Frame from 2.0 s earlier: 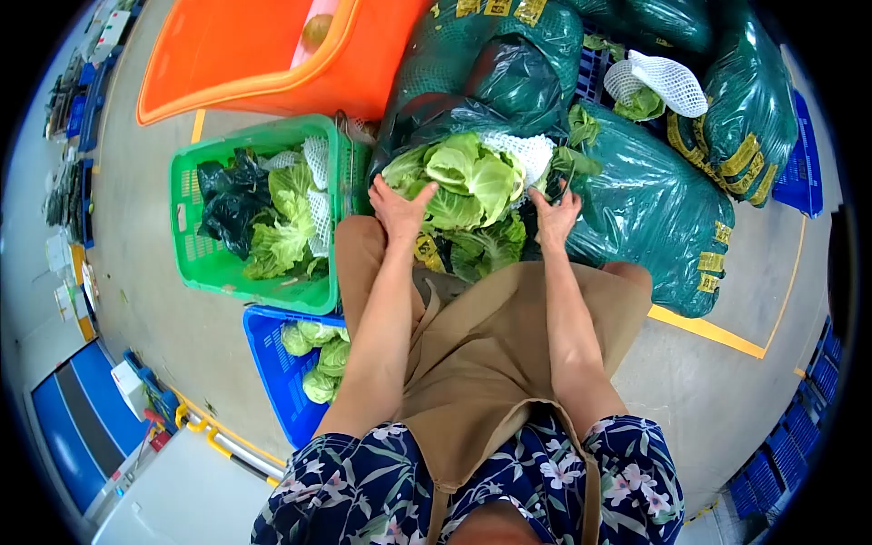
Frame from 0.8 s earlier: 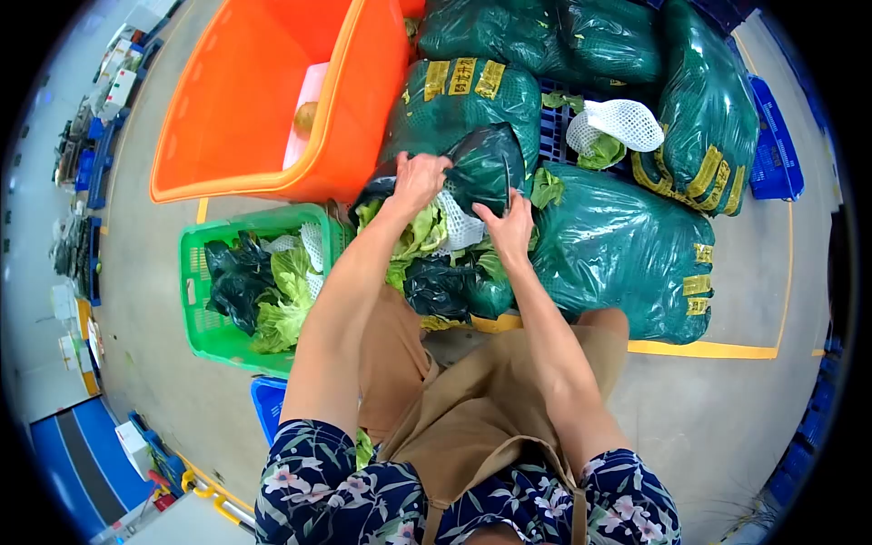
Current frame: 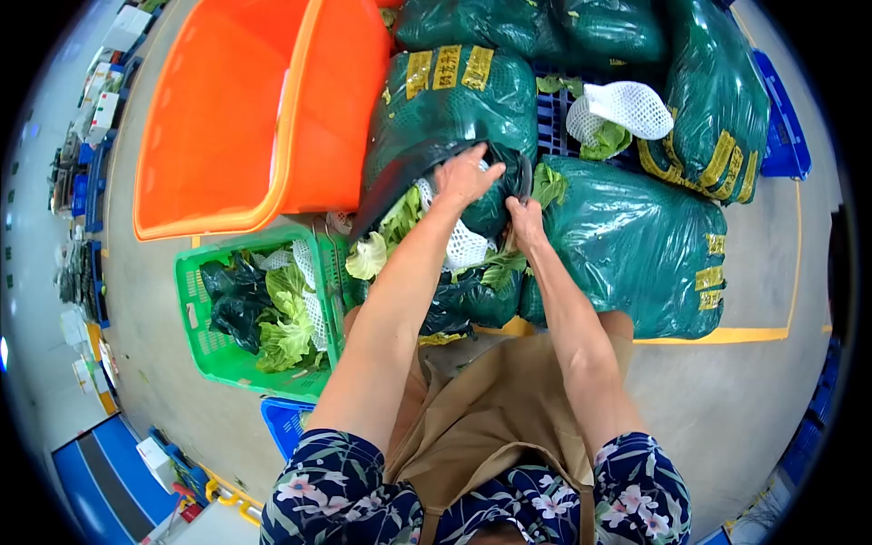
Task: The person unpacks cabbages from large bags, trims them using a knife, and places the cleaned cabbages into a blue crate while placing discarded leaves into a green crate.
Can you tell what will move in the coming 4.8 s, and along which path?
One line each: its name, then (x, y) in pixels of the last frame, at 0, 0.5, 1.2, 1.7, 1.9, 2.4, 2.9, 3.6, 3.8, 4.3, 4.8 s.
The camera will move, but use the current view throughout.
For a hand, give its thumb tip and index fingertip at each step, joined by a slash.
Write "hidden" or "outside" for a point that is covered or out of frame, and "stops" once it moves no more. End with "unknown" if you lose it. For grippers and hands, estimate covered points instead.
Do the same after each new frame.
curved knife with wooden handle: (523, 184) hidden hidden hidden hidden hidden (518, 210) (520, 236) (498, 292) (469, 295) (451, 273)
opened dark green plastic bag: (463, 177) (454, 179) (443, 193) stops
pale green cabbage: (480, 191) (472, 211) (455, 230) (477, 209) (465, 206) (450, 209) (471, 258) (461, 243) (453, 275) (427, 287) (431, 285)
white foam net wrapper: hidden (478, 211) (458, 243) (468, 242) (482, 218) (483, 222) (448, 253) (366, 325) stops
left hand: (505, 171)/(482, 143) (485, 206)/(454, 197) (425, 230)/(431, 205) (454, 201)/(445, 188) (487, 205)/(465, 177) (452, 213)/(436, 180) (458, 286)/(458, 263) (474, 264)/(429, 205) (458, 312)/(435, 223) (439, 302)/(400, 251) (440, 306)/(408, 251)
right hand: (509, 199)/(506, 205) (533, 213)/(539, 214) (464, 231)/(488, 214) (514, 200)/(518, 208) (502, 207)/(507, 214) (494, 211)/(502, 209) (499, 229)/(508, 231) (496, 238)/(500, 225) (485, 281)/(488, 263) (467, 300)/(477, 284) (464, 290)/(467, 283)

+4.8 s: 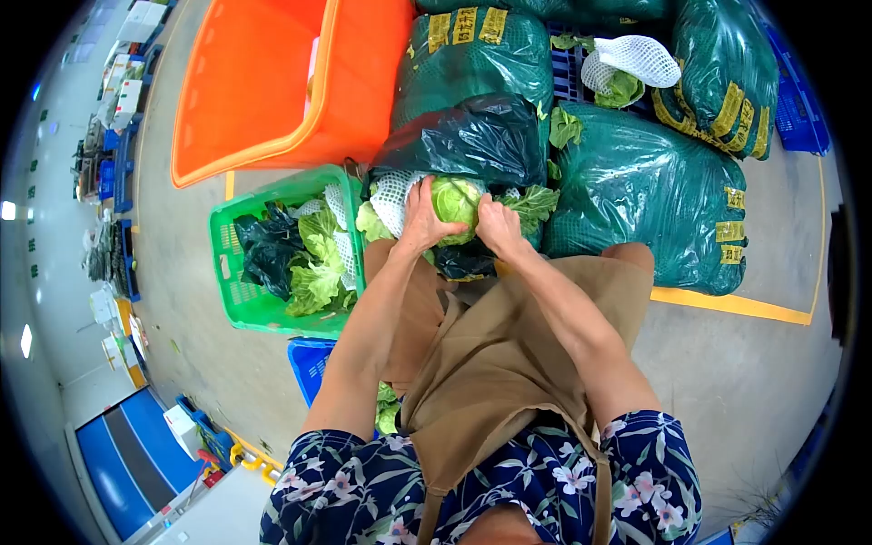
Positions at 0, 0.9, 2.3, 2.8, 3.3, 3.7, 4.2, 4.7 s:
curved knife with wooden handle: (473, 198) hidden (477, 211) (482, 207) (498, 188) (501, 171) (504, 171) (504, 188)
pale green cabbage: (454, 208) (457, 201) (451, 214) (447, 214) (458, 205) (464, 190) (460, 192) (463, 199)
left hand: (462, 227)/(432, 175) (466, 209)/(433, 170) (456, 215)/(445, 185) (457, 217)/(454, 183) (413, 209)/(423, 201) (395, 225)/(393, 217) (421, 202)/(409, 199) (456, 205)/(426, 185)
right hand: (485, 214)/(489, 208) (493, 191)/(494, 189) (462, 220)/(467, 198) (464, 217)/(467, 195) (481, 194)/(481, 182) (483, 171)/(482, 166) (489, 172)/(485, 166) (487, 187)/(487, 176)

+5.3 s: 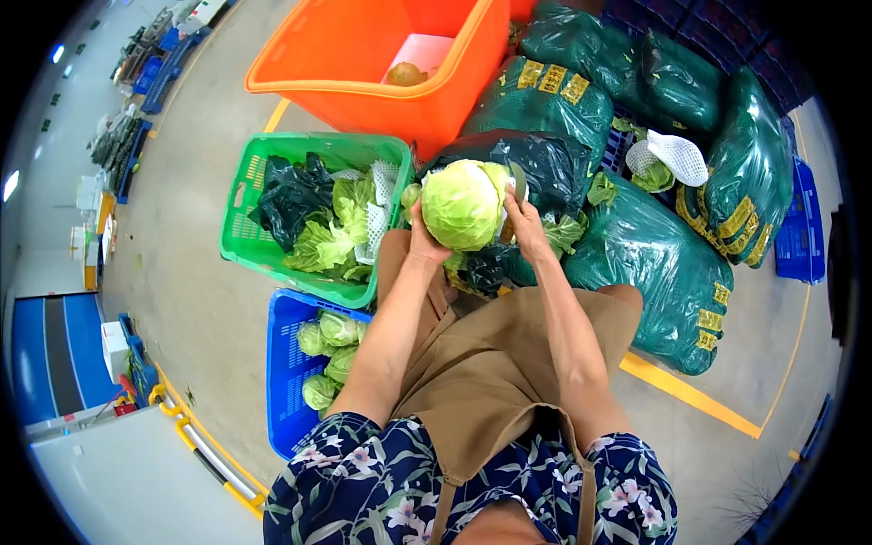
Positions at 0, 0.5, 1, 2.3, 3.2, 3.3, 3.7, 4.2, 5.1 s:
curved knife with wooden handle: (516, 198) (453, 184) hidden (589, 176) (440, 259) (387, 254) (397, 211) (654, 289) (668, 188)
opened dark green plastic bag: (515, 163) (515, 163) (515, 163) (518, 174) (404, 152) (350, 140) (318, 190) (313, 200) (313, 200)
pale green cabbage: (463, 204) (436, 233) (367, 247) (300, 327) stops
white foam net wrapper: (492, 182) (492, 182) (492, 182) (492, 182) (427, 178) (370, 158) (316, 191) (311, 182) (311, 182)
left hand: (418, 195)/(455, 185) (383, 218)/(422, 207) (333, 265)/(363, 231) (432, 210)/(414, 238) (374, 215)/(356, 210) (314, 215)/(303, 212) (291, 223)/(258, 226) (561, 208)/(560, 189) (661, 150)/(644, 143)
right hand: (507, 198)/(501, 191) (432, 201)/(443, 208) (455, 168)/(449, 168) (568, 156)/(591, 156) (412, 215)/(415, 204) (350, 205)/(351, 189) (379, 209)/(386, 202) (652, 270)/(649, 267) (672, 160)/(669, 172)

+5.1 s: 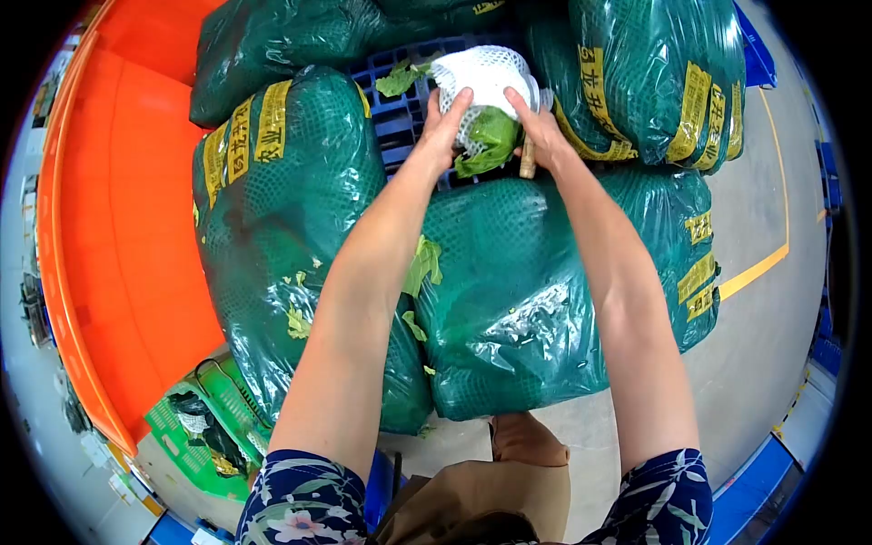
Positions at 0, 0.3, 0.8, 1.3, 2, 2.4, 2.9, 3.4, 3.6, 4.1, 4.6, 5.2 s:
curved knife with wooden handle: (531, 140) (527, 141) (322, 377) hidden hidden hidden hidden hidden hidden hidden hidden hidden
leafy green cabbage: (486, 125) (448, 172) (294, 414) (291, 404) (250, 410) (264, 395) (264, 415) (261, 404) (258, 399) (258, 389) (263, 384) (262, 415)
white foam net sleeve: (484, 75) (437, 97) (258, 384) (297, 365) (242, 375) (321, 321) (329, 303) stops
white foam net sleeve: (466, 125) (403, 159) (297, 303) (249, 387) (234, 391) (297, 407) (292, 421) (277, 409) (283, 411) (283, 412) (287, 404) (291, 408)
left hand: (472, 92)/(443, 91) (432, 170)/(376, 129) (305, 439)/(240, 411) (290, 425)/(242, 394) (279, 431)/(231, 414) (276, 423)/(230, 376) (285, 445)/(230, 417) (282, 428)/(225, 401) (278, 424)/(225, 393) (274, 415)/(224, 378) (269, 399)/(231, 369) (265, 449)/(235, 411)
right hand: (507, 93)/(519, 102) (487, 118)/(498, 127) (295, 382)/(303, 382) (323, 386)/(330, 373) (261, 433)/(266, 397) (334, 366)/(344, 351) (284, 465)/(284, 449) (293, 409)/(296, 400) (296, 410)/(301, 402) (310, 391)/(310, 382) (308, 389)/(311, 379) (324, 394)/(325, 384)

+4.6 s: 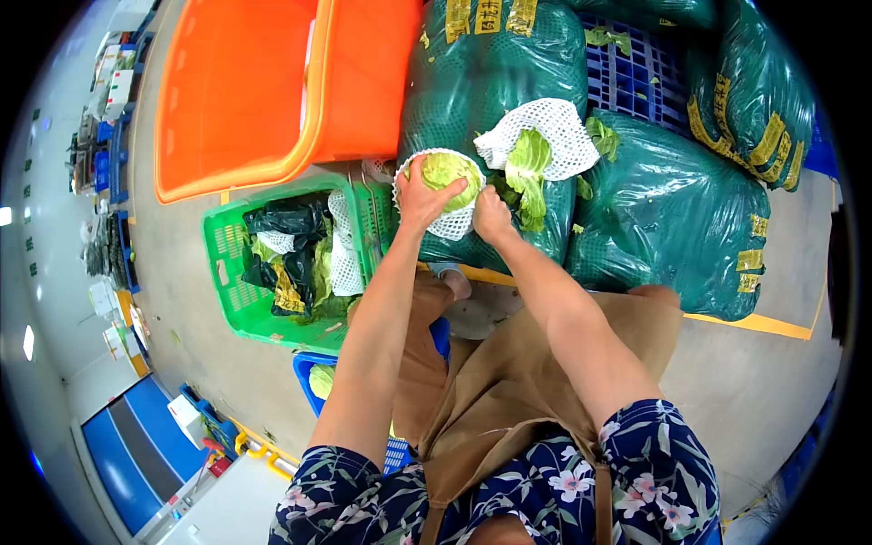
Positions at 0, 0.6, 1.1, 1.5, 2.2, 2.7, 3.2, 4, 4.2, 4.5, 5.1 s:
curved knife with wooden handle: hidden hidden (469, 206) (445, 206) (435, 204) (255, 309) (237, 336) (298, 348) (323, 344) (321, 349) (327, 364)
leafy green cabbage: (446, 184) (436, 209) (431, 209) (417, 213) (403, 229) (263, 343) (262, 371) (258, 362) (266, 349) (258, 356) (269, 368)
white foam net sleeve: (450, 215) (457, 214) (431, 171) (429, 173) (425, 180) (292, 236) (286, 257) (293, 224) (292, 225) stops
left hand: (461, 190)/(420, 160) (440, 232)/(409, 196) (447, 213)/(398, 188) (422, 208)/(395, 196) (400, 232)/(379, 211) (264, 360)/(251, 334) (263, 392)/(256, 365) (263, 407)/(245, 364) (275, 395)/(240, 363) (248, 403)/(230, 382) (223, 385)/(221, 381)
right hand: (481, 205)/(487, 198) (500, 211)/(498, 206) (465, 230)/(468, 199) (452, 224)/(447, 197) (436, 226)/(431, 212) (257, 339)/(273, 310) (255, 353)/(260, 346) (247, 337)/(265, 326) (274, 314)/(280, 314) (283, 325)/(283, 307) (292, 347)/(287, 317)

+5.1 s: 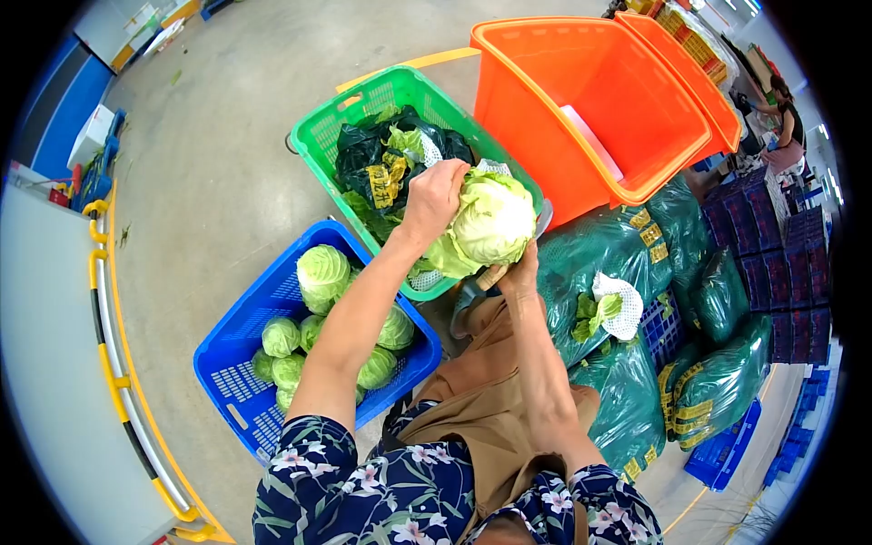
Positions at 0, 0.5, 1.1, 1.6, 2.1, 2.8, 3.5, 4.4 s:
curved knife with wooden handle: (499, 270) (491, 269) (500, 262) (502, 183) (496, 187) (452, 221) (567, 281) (616, 307)
leafy green cabbage: (492, 218) (489, 220) (506, 208) (447, 195) (431, 200) (414, 200) (320, 347) hidden
white foam net sleeve: (492, 170) (494, 172) (474, 208) (458, 240) (487, 183) (493, 193) stops
left hand: (464, 167)/(462, 163) (487, 194)/(483, 189) (409, 162)/(404, 162) (417, 187)/(432, 169) (383, 197)/(427, 182) (369, 213)/(398, 193) (295, 355)/(316, 338) (618, 284)/(611, 310)
right hand: (536, 236)/(512, 214) (525, 234)/(503, 220) (545, 225)/(521, 207) (473, 183)/(488, 163) (476, 172)/(489, 166) (445, 220)/(454, 218) (571, 263)/(557, 260) (611, 305)/(607, 305)

